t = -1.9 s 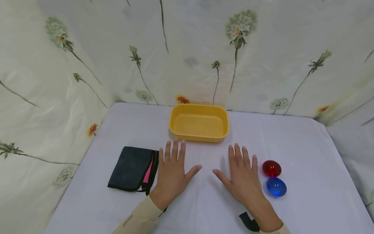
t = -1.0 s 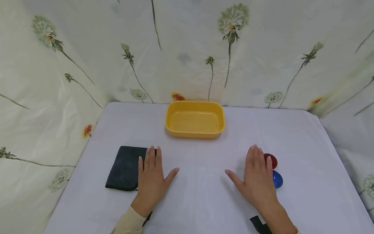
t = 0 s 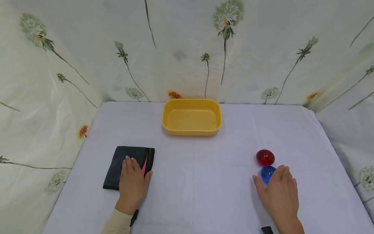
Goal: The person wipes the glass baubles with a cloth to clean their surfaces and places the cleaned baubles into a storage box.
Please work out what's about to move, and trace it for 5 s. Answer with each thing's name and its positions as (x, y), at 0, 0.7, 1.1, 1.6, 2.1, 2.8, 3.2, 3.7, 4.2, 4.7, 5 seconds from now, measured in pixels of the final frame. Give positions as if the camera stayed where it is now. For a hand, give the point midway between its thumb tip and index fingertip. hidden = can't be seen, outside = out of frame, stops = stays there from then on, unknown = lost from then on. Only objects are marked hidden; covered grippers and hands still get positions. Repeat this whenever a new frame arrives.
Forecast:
dark gray and pink folded cloth: (127, 167) (127, 167) (127, 166) (129, 161) (143, 162) (175, 171) (179, 174) (178, 173) (177, 176) stops
blue glass bauble: (268, 174) (270, 174) (270, 174) (269, 178) (241, 175) (194, 163) (193, 165) (190, 166) (179, 169) stops
left hand: (150, 164) (145, 163) (144, 161) (139, 160) (148, 153) (178, 152) (179, 148) (179, 147) (188, 151) (182, 154) (182, 156)
right hand: (273, 171) (276, 172) (275, 171) (272, 175) (245, 168) (200, 157) (198, 156) (195, 159) (187, 163) (189, 165) (190, 166)

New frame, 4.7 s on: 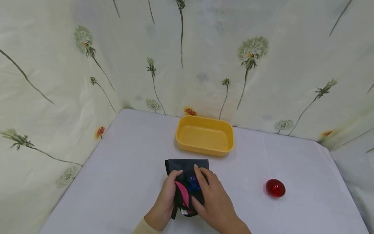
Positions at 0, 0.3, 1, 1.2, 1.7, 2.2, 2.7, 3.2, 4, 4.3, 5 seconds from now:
dark gray and pink folded cloth: (187, 186) (186, 187) (187, 185) (187, 184) (192, 181) (198, 172) (192, 169) (193, 169) (198, 173) (194, 170) (195, 170)
blue glass bauble: (194, 181) (193, 182) (192, 179) (193, 177) (199, 174) (206, 166) (200, 161) (201, 159) (205, 164) (201, 159) (201, 161)
left hand: (193, 168) (193, 169) (190, 165) (191, 164) (197, 162) (204, 153) (197, 150) (196, 151) (202, 154) (197, 151) (199, 151)
right hand: (199, 179) (200, 181) (201, 178) (200, 177) (207, 172) (213, 164) (208, 159) (208, 160) (211, 157) (205, 159) (208, 157)

